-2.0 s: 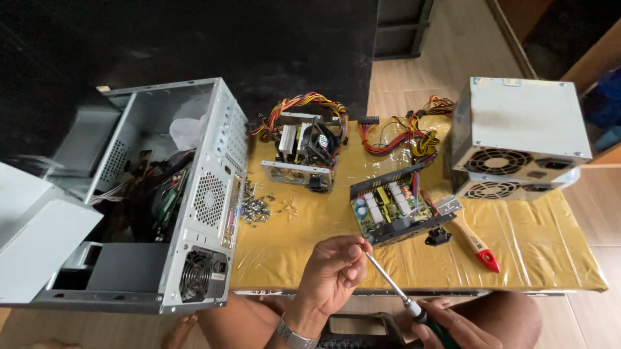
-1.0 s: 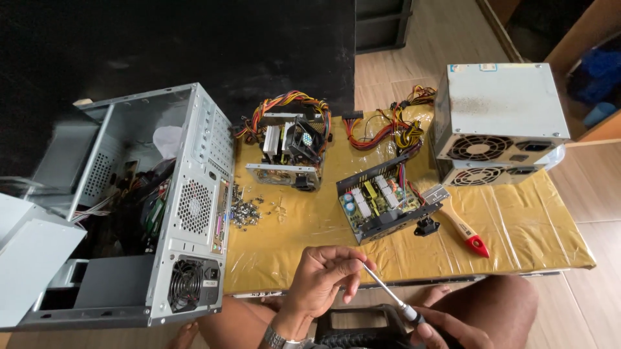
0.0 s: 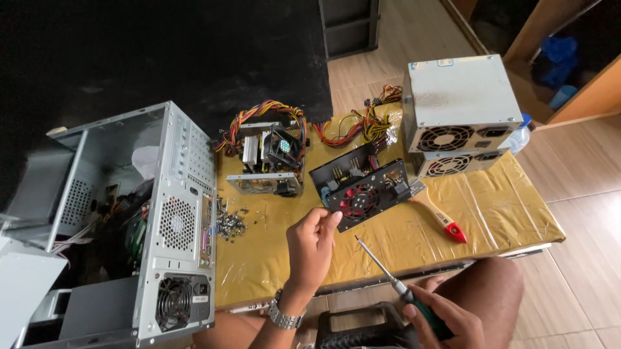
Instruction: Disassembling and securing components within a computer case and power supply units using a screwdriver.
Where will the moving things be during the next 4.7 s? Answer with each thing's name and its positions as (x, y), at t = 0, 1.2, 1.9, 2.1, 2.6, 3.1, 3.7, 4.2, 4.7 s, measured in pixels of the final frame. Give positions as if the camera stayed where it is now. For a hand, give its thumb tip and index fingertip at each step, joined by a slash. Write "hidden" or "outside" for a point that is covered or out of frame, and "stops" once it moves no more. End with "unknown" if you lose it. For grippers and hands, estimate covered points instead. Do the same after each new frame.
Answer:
green-handled screwdriver: (398, 286) (393, 280) (396, 283) (394, 284) (399, 285) (392, 288) (411, 291) (418, 223) (412, 218)
open black power supply unit: (361, 189) (363, 192) (366, 195) (365, 196) (367, 198) (366, 196) (358, 196) (355, 200) (351, 201)
left hand: (339, 216)/(336, 226) (351, 228)/(347, 239) (357, 240)/(356, 240) (356, 238)/(355, 237) (359, 241)/(358, 237) (357, 240)/(357, 236) (345, 242)/(343, 242) (387, 249)/(376, 217) (385, 234)/(378, 217)
right hand: (408, 313)/(411, 293) (404, 301)/(399, 298) (404, 306)/(407, 296) (410, 297)/(400, 303) (403, 304)/(404, 292) (404, 299)/(396, 299) (417, 315)/(421, 318) (405, 246)/(411, 223) (399, 234)/(405, 224)

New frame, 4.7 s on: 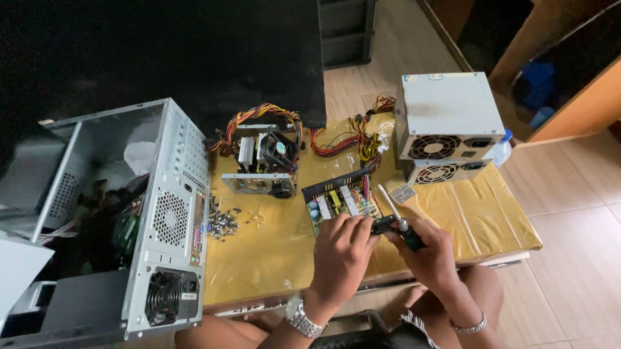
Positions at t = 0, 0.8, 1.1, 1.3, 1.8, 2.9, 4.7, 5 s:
green-handled screwdriver: (403, 225) (426, 215) (442, 220) (452, 219) (463, 218) (460, 229) hidden (463, 227)
open black power supply unit: (344, 207) (298, 224) (330, 216) (337, 212) (351, 211) (354, 214) hidden (348, 204)
left hand: (376, 238)/(371, 220) (309, 254)/(300, 245) (234, 254)/(229, 251) (241, 244)/(222, 236) (238, 240)/(226, 233) (230, 234)/(226, 223) (230, 227)/(235, 226) (237, 228)/(240, 222)
right hand: (390, 240)/(396, 230) (404, 232)/(414, 220) (420, 230)/(423, 217) (434, 225)/(431, 215) (445, 223)/(442, 222) (448, 233)/(447, 222) unknown

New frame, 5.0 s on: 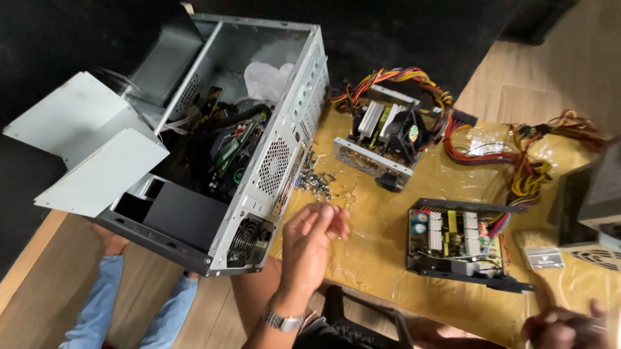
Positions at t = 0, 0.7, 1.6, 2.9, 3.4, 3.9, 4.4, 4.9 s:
green-handled screwdriver: (580, 325) outside outside outside outside outside outside outside
open black power supply unit: (459, 242) (459, 242) (464, 231) (470, 214) (458, 230) stops
small screw: hidden (461, 307) (511, 298) (554, 273) hidden hidden hidden hidden
left hand: (333, 216)/(339, 209) (454, 301)/(463, 306) (535, 314)/(557, 280) (563, 283)/(571, 271) (551, 299)/(560, 295) (547, 291)/(552, 293) (549, 290)/(552, 292) (544, 287)/(549, 291)
right hand: (572, 326)/(581, 301) outside outside outside outside outside outside outside

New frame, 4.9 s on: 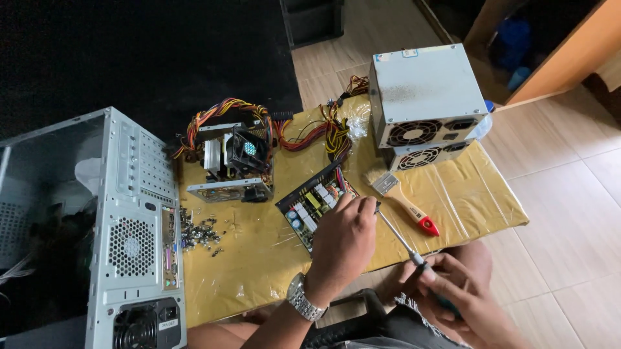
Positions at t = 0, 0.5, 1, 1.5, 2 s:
right hand: (427, 279)/(420, 273) (432, 272)/(424, 277) (431, 278)/(434, 266) (426, 278)/(425, 262) (438, 266)/(433, 263)

